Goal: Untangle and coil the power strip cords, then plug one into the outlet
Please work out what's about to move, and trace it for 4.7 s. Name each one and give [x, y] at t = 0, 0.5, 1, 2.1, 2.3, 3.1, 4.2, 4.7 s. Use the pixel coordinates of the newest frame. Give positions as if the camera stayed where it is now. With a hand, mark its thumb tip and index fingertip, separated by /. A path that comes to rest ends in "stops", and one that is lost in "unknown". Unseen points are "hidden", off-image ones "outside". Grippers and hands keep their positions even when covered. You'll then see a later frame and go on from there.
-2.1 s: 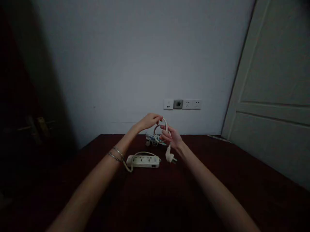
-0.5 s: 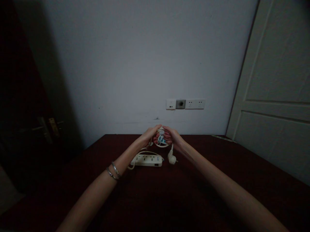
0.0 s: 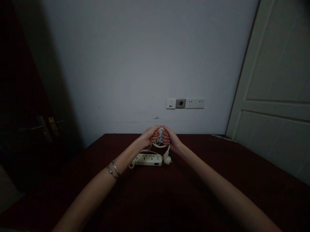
left hand: [161, 126]/[155, 133] [161, 123]/[159, 135] [160, 137]/[160, 143] [164, 152]/[159, 155] [161, 148]/[160, 148] [150, 154]/[149, 157] [161, 133]/[155, 137] [161, 140]/[161, 141]
right hand: [162, 126]/[168, 136] [164, 126]/[170, 136] [178, 121]/[183, 130] [177, 124]/[180, 129] [183, 122]/[185, 127] [177, 126]/[178, 127] [165, 132]/[164, 141] [167, 127]/[165, 137]

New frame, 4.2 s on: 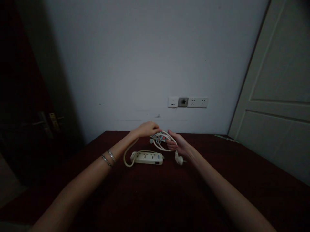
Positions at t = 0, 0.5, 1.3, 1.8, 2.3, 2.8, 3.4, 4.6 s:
white power strip with cord and plug: [148, 158] [148, 158] [149, 155] [151, 152] [152, 152] [152, 152] [153, 153] [150, 153]
left hand: [162, 131]/[156, 135] [162, 139]/[162, 139] [158, 120]/[156, 115] [162, 122]/[163, 123] [154, 118]/[158, 126] [157, 122]/[160, 123] [159, 120]/[163, 125] [164, 126]/[162, 136]
right hand: [167, 130]/[165, 140] [169, 126]/[167, 136] [170, 114]/[171, 124] [173, 113]/[172, 122] [167, 117]/[167, 125] [168, 117]/[166, 124] [170, 119]/[171, 125] [164, 125]/[164, 127]

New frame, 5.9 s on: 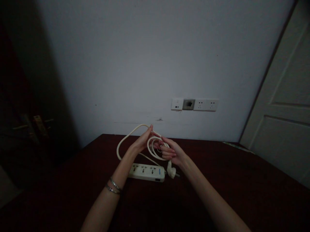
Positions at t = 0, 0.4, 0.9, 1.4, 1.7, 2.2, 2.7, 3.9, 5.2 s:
left hand: [154, 126]/[161, 139] [161, 134]/[160, 138] [157, 132]/[156, 139] [159, 135]/[156, 140] [160, 136]/[162, 140] [162, 132]/[161, 126] [152, 125]/[152, 128] [159, 132]/[161, 140] [160, 131]/[164, 139]
right hand: [162, 137]/[163, 145] [173, 130]/[172, 138] [169, 131]/[169, 138] [169, 131]/[171, 140] [168, 132]/[170, 141] [165, 132]/[168, 142] [160, 135]/[162, 145] [169, 130]/[170, 139] [167, 131]/[171, 141]

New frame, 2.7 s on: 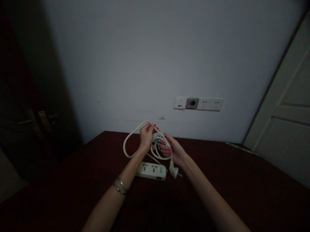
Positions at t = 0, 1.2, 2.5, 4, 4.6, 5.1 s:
left hand: [155, 124]/[155, 126] [162, 130]/[164, 138] [163, 130]/[167, 138] unknown
right hand: [163, 134]/[165, 144] [173, 129]/[173, 138] [171, 130]/[174, 141] [172, 134]/[171, 131] [168, 138]/[167, 138] [169, 138]/[165, 139]

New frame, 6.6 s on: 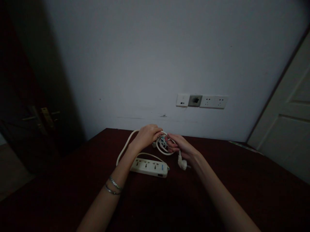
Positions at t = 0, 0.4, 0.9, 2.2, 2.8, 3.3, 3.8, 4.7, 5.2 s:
left hand: [162, 134]/[163, 134] [163, 133]/[164, 140] [166, 128]/[160, 135] [161, 137]/[156, 143] [162, 129]/[156, 137] [149, 121]/[149, 129] [157, 130]/[159, 135] [160, 160]/[157, 163] [175, 166]/[170, 164]
right hand: [168, 133]/[166, 141] [169, 133]/[170, 139] [168, 131]/[170, 139] [189, 125]/[194, 131] [195, 122]/[201, 129] [183, 124]/[189, 131] [205, 122]/[211, 128] [198, 122]/[201, 125] [180, 128]/[179, 127]

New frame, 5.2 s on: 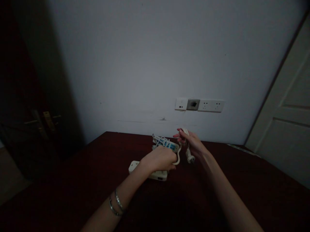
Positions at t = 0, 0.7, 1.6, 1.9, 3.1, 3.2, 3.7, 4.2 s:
white power strip with cord and plug: [152, 174] [148, 191] [147, 191] [147, 191] [148, 187] [148, 185] stops
left hand: [175, 168]/[170, 167] [170, 141]/[168, 140] [161, 130]/[168, 137] [162, 129]/[164, 135] [169, 140]/[163, 146] [170, 142]/[168, 147] [166, 133]/[166, 138] [165, 133]/[163, 141]
right hand: [179, 131]/[178, 131] [174, 136]/[171, 150] [173, 136]/[170, 143] [170, 139]/[167, 144] [182, 129]/[174, 138] [185, 129]/[175, 138] [181, 127]/[176, 138] [170, 132]/[174, 145]

